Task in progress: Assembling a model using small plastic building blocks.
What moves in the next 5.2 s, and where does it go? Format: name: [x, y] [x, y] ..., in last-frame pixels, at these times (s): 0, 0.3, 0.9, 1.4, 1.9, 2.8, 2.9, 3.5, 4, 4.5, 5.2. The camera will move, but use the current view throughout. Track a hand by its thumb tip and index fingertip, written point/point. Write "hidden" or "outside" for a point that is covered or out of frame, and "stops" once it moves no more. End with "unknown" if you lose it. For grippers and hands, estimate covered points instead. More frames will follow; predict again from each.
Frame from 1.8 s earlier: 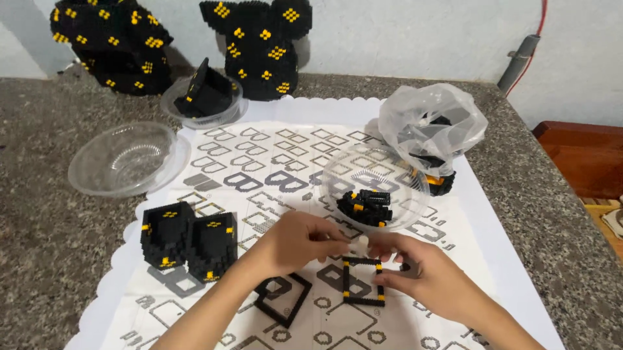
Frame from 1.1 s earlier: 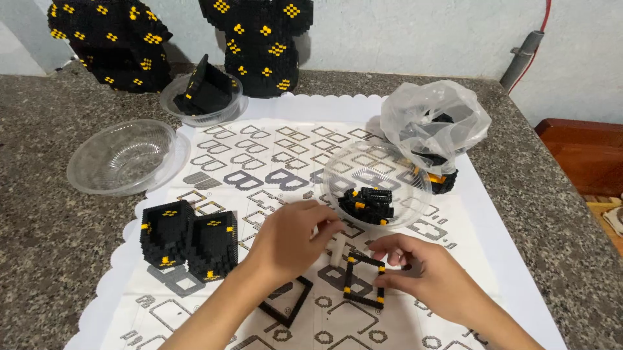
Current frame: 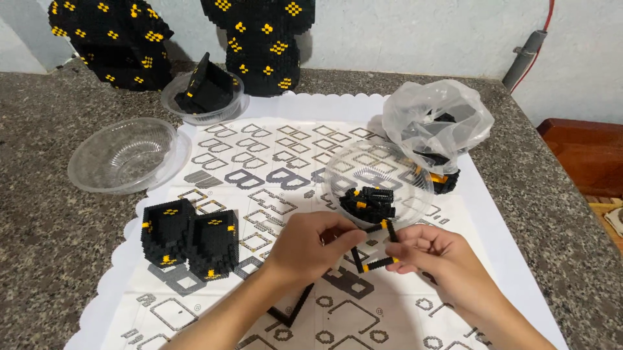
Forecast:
black and yellow square block frame: [375, 246] [372, 256] [374, 263] [371, 254] [369, 245] [368, 239] [369, 240] [370, 241] [360, 254] [310, 287] [283, 313]
left hand: [361, 233]/[360, 241] [362, 241]/[357, 248] [364, 243]/[354, 254] [362, 237]/[351, 249] [356, 229]/[346, 242] [365, 260]/[363, 252] [364, 262]/[362, 255] [358, 267]/[355, 249] [344, 240]/[351, 226] [314, 273]/[312, 263] [338, 219]/[342, 196]
right hand: [394, 252]/[391, 245] [384, 262]/[401, 267] [388, 250]/[382, 254] [393, 243]/[378, 246] [383, 269]/[386, 272] [393, 265]/[383, 257] [394, 267]/[382, 258] [395, 264]/[383, 255] [386, 278]/[372, 258] [398, 257]/[376, 251] [405, 229]/[404, 233]

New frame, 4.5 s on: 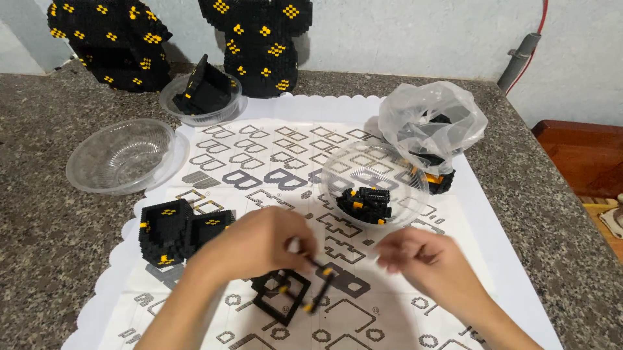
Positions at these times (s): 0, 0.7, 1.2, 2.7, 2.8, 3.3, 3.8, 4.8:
black and yellow square block frame: [306, 284] [271, 278] stops
clear plastic bowl of loose black and yellow blocks: [375, 187] [376, 188] [363, 194] [360, 195] [360, 195] [366, 190] [363, 182] [363, 182]
tiny yellow and black block assembly: hidden hidden hidden hidden hidden [360, 217] [378, 248] [379, 268]
left hand: [310, 272]/[308, 262] [334, 218]/[339, 195] [365, 249]/[367, 238] [339, 222]/[345, 212] [342, 221]/[347, 213] [358, 224]/[360, 214] [384, 255]/[378, 247] [357, 261]/[346, 255]
right hand: [394, 256]/[372, 250] [401, 229]/[400, 233] [390, 249]/[388, 253] [391, 251]/[380, 251] [386, 251]/[378, 254] [404, 231]/[393, 213] [393, 252]/[386, 257] [381, 261]/[380, 275]

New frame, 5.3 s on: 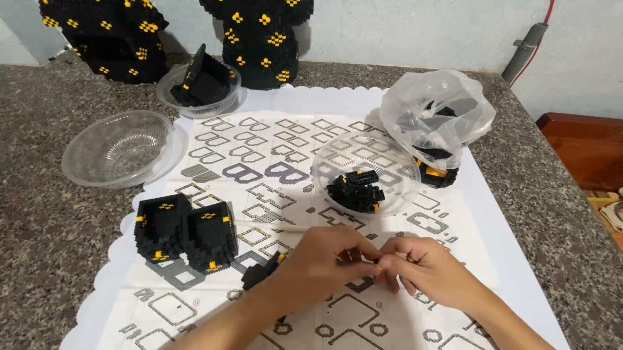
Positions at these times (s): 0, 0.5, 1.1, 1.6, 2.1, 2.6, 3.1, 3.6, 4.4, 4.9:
tiny yellow and black block assembly: [376, 262] [377, 258] [376, 257] [379, 249] [381, 253] [381, 258] [380, 254] [377, 258] [376, 247] [374, 255]
left hand: [378, 268]/[379, 263] [374, 260]/[379, 261] [370, 259]/[372, 260] [368, 253]/[372, 250] [373, 255]/[380, 249] [372, 258]/[382, 253] [369, 259]/[377, 258] [370, 259]/[374, 256] [369, 249]/[375, 243] [367, 258]/[372, 259]
right hand: [379, 259]/[380, 275] [379, 263]/[375, 270] [377, 265]/[374, 268] [381, 257]/[380, 252] [381, 260]/[384, 247] [382, 259]/[383, 240] [381, 263]/[382, 250] [377, 265]/[375, 244] [376, 259]/[375, 228] [374, 264]/[370, 262]

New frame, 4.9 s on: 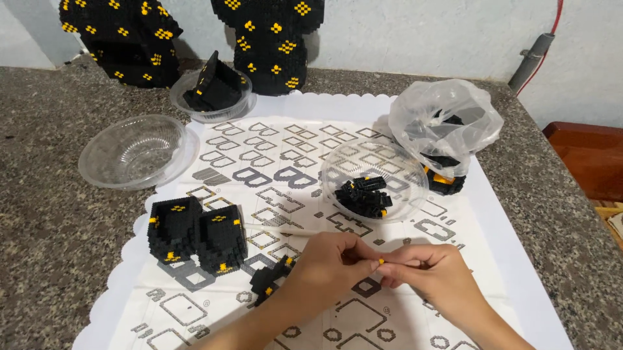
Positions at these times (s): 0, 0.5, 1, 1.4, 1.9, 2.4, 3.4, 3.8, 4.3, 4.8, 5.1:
tiny yellow and black block assembly: [382, 262] [383, 249] [388, 263] [392, 270] [389, 261] [385, 256] [393, 243] [392, 244] hidden hidden hidden
tiny yellow block: [343, 253] [341, 253] hidden hidden hidden [374, 247] [373, 250] [352, 204] stops
left hand: [375, 264]/[379, 265] [378, 247]/[387, 244] [389, 266]/[398, 253] [386, 265]/[406, 257] [391, 265]/[399, 245] [383, 262]/[381, 265] [368, 244]/[371, 246] [381, 265]/[382, 249] [380, 261]/[396, 249] [382, 255]/[378, 254] [386, 250]/[385, 250]
right hand: [381, 270]/[377, 268] [390, 252]/[375, 245] [395, 268]/[381, 247] [397, 272]/[381, 252] [395, 262]/[384, 245] [387, 266]/[381, 241] [398, 248]/[386, 240] [394, 250]/[385, 240] [391, 258]/[376, 247] [393, 258]/[381, 240] [403, 267]/[390, 236]

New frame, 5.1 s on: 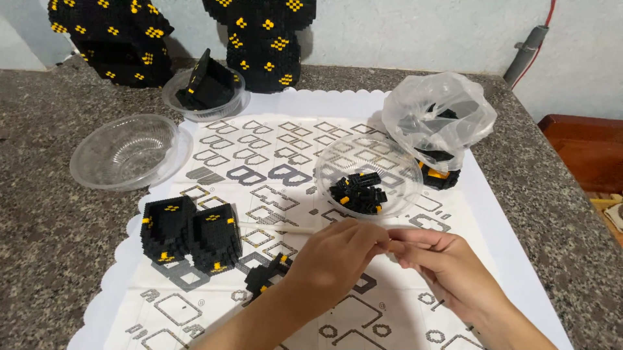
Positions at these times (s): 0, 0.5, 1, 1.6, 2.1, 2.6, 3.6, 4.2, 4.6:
tiny yellow and black block assembly: hidden [398, 232] [394, 242] [390, 253] [384, 249] [385, 248] [381, 243] stops
left hand: [380, 245]/[378, 246] [374, 268]/[391, 259] [385, 245]/[391, 238] [367, 251]/[374, 248] [368, 243]/[374, 242] [379, 247]/[379, 246] [375, 245]/[377, 239] [374, 239]/[378, 231] [377, 243]/[380, 237]
right hand: [398, 262]/[385, 232] [406, 238]/[399, 220] [397, 243]/[389, 223] [380, 259]/[386, 254] [382, 259]/[380, 237] [381, 257]/[379, 237] [390, 248]/[381, 231] [395, 246]/[389, 231] [396, 247]/[390, 233]

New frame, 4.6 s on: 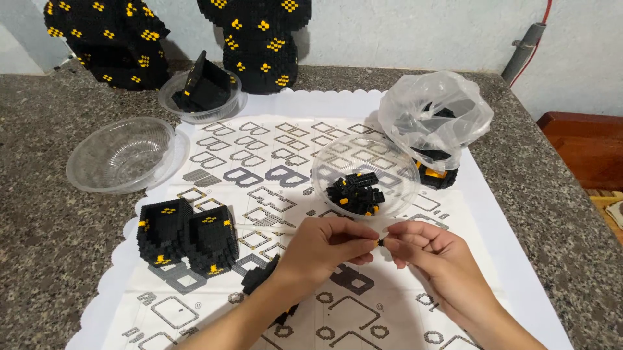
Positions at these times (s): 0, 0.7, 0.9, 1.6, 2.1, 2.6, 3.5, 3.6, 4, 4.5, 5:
small white plastic hammer: [284, 229] [284, 229] [284, 229] [284, 229] [309, 231] [363, 241] [364, 250] [372, 254] [366, 256] stops
tiny yellow and black block assembly: [381, 242] [379, 243] [380, 244] [379, 246] [364, 257] [363, 256] [363, 259] [363, 259] hidden hidden hidden
left hand: [373, 244]/[376, 237] [373, 245]/[375, 238] [374, 246]/[376, 238] [374, 248]/[376, 242] [276, 236]/[287, 242] [346, 243]/[347, 252] [357, 253]/[353, 258] [361, 254]/[357, 258] [358, 256]/[359, 259] [364, 260]/[354, 265] [365, 261]/[361, 264]
right hand: [393, 247]/[387, 233] [387, 248]/[382, 232] [388, 249]/[382, 235] [388, 252]/[380, 240] [371, 259]/[371, 260] [376, 260]/[373, 251] [380, 262]/[374, 242] [379, 259]/[374, 241] [376, 260]/[374, 241] [380, 263]/[373, 240] [380, 263]/[375, 240]

